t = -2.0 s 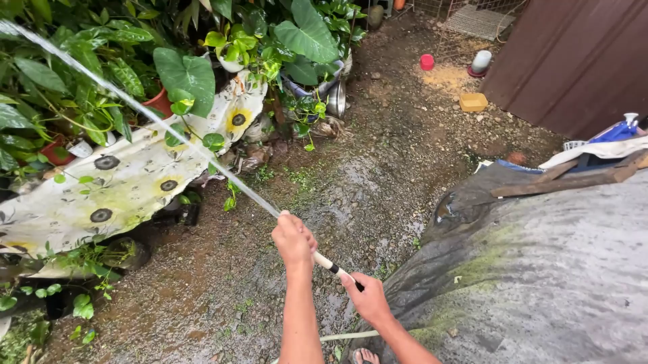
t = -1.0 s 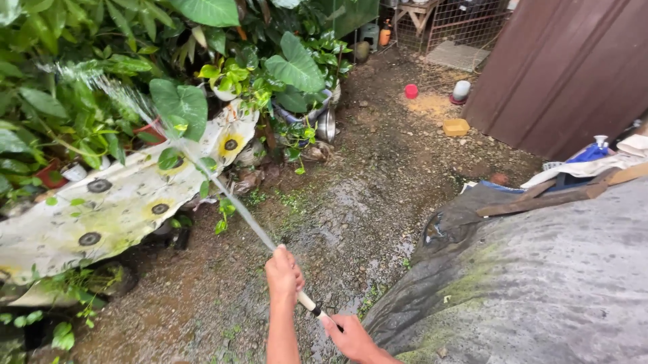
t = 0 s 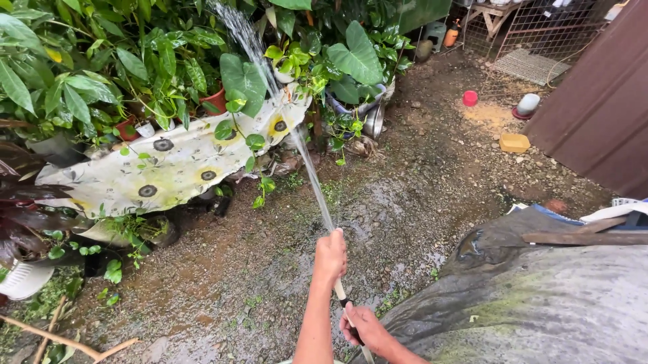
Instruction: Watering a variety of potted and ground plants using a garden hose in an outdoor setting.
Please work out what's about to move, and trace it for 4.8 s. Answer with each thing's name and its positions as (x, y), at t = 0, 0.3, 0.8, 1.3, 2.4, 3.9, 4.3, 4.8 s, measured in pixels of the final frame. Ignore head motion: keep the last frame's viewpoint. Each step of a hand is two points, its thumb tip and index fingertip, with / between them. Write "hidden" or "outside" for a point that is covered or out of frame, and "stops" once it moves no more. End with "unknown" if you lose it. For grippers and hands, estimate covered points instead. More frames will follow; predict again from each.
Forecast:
garden hose with white nozzle: (342, 297) (342, 298) (339, 300) (336, 305) stops
left hand: (339, 231)/(343, 250) (344, 230)/(346, 254) (339, 233)/(343, 255) (336, 239)/(340, 259) (339, 241)/(337, 264) (344, 254)/(335, 276) (346, 257)/(339, 278) (348, 255)/(342, 276)
right hand: (346, 303)/(342, 329) (346, 304)/(345, 329) (343, 306)/(344, 330) (340, 311)/(340, 338) (337, 314)/(338, 339) stops

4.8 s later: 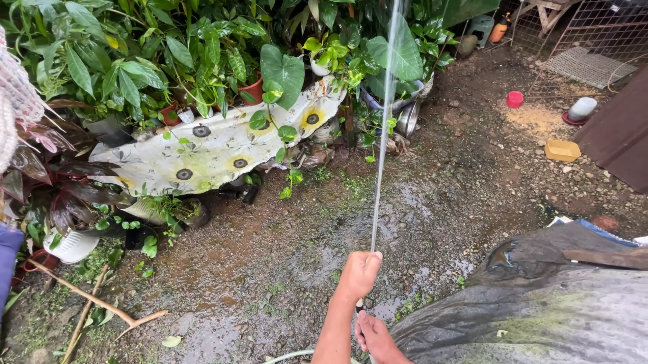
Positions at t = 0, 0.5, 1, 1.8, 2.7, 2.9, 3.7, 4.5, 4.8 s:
garden hose with white nozzle: (359, 305) (359, 302) (359, 303) (356, 303) (336, 299) (326, 293) (323, 296) (321, 299) (318, 302)
left hand: (379, 254)/(372, 275) (379, 251)/(368, 271) (380, 252)/(368, 271) (377, 253)/(367, 272) (327, 250)/(330, 268) (311, 237)/(316, 258) (306, 237)/(310, 255) (316, 242)/(311, 264) (307, 248)/(311, 268)
right hand: (360, 311)/(357, 333) (360, 308)/(357, 330) (360, 308)/(357, 329) (358, 310)/(356, 332) (341, 302)/(344, 325) (331, 298)/(339, 322) (329, 301)/(338, 323) (327, 304)/(335, 327) (325, 305)/(334, 327)

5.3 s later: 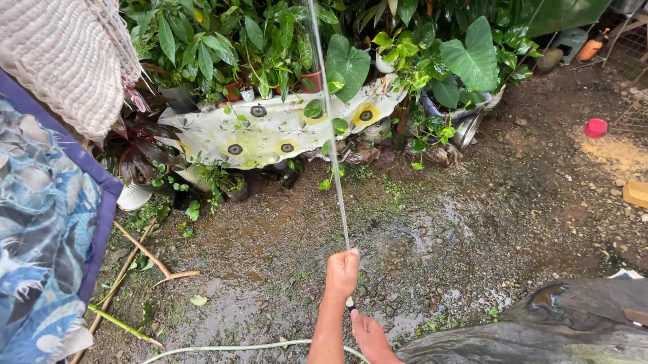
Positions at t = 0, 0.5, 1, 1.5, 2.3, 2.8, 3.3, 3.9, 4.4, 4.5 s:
left hand: (354, 252)/(350, 271) (362, 253)/(356, 275) (363, 255)/(356, 275) (343, 255)/(341, 276) (338, 244)/(340, 267) (335, 243)/(339, 259) (322, 244)/(331, 259) (314, 246)/(323, 263) stops

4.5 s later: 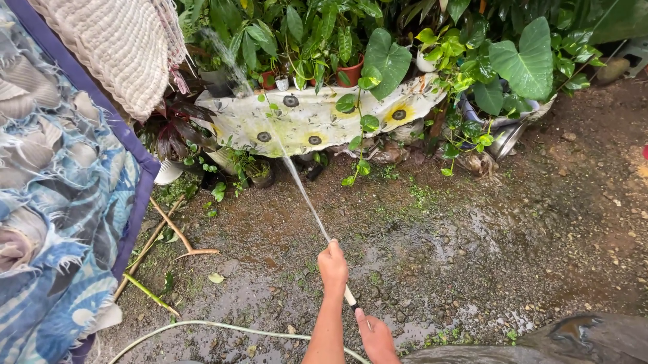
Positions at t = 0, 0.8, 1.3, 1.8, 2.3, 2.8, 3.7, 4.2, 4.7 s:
left hand: (333, 240)/(338, 259) (328, 243)/(337, 260) (340, 243)/(341, 264) (342, 245)/(343, 265) (330, 248)/(335, 267) (342, 247)/(343, 267) (362, 243)/(364, 262) (355, 243)/(358, 264) (348, 244)/(350, 263)
right hand: (358, 308)/(365, 333) (357, 310)/(364, 334) (358, 309)/(360, 320) (361, 309)/(363, 333) (357, 312)/(358, 330) (360, 310)/(360, 334) (365, 312)/(366, 336) stops

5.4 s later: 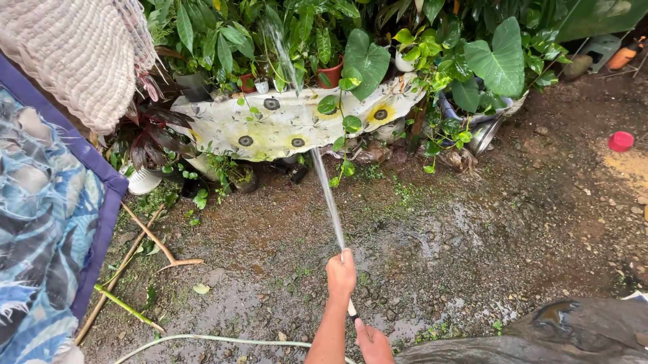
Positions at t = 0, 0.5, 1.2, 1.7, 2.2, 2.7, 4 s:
left hand: (347, 249)/(351, 269) (349, 250)/(347, 269) (326, 257)/(333, 274) (331, 258)/(335, 276) (356, 256)/(358, 276) (362, 255)/(362, 275) (365, 258)/(365, 280)

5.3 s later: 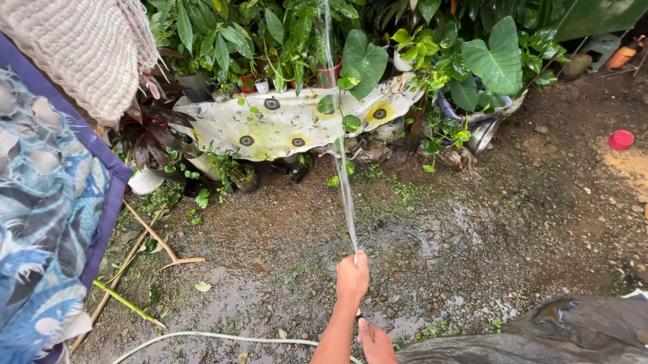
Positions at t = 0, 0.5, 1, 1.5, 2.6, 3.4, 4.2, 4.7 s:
garden hose with white nozzle: (358, 314) (368, 316) (369, 319) (362, 321) (362, 323) (364, 322) (368, 324) (382, 327)
left hand: (361, 251)/(361, 272) (388, 257)/(383, 279) (384, 257)/(380, 280) (368, 260)/(369, 282) (366, 263)/(366, 285) (368, 262)/(369, 283) (382, 261)/(380, 285) (411, 267)/(402, 288)
right hand: (362, 316)/(361, 340) (370, 316)/(366, 339) (371, 319)/(370, 342) (363, 321)/(364, 344) (364, 323)/(364, 346) (367, 322)/(368, 345) (369, 324)/(367, 347) (382, 325)/(376, 349)

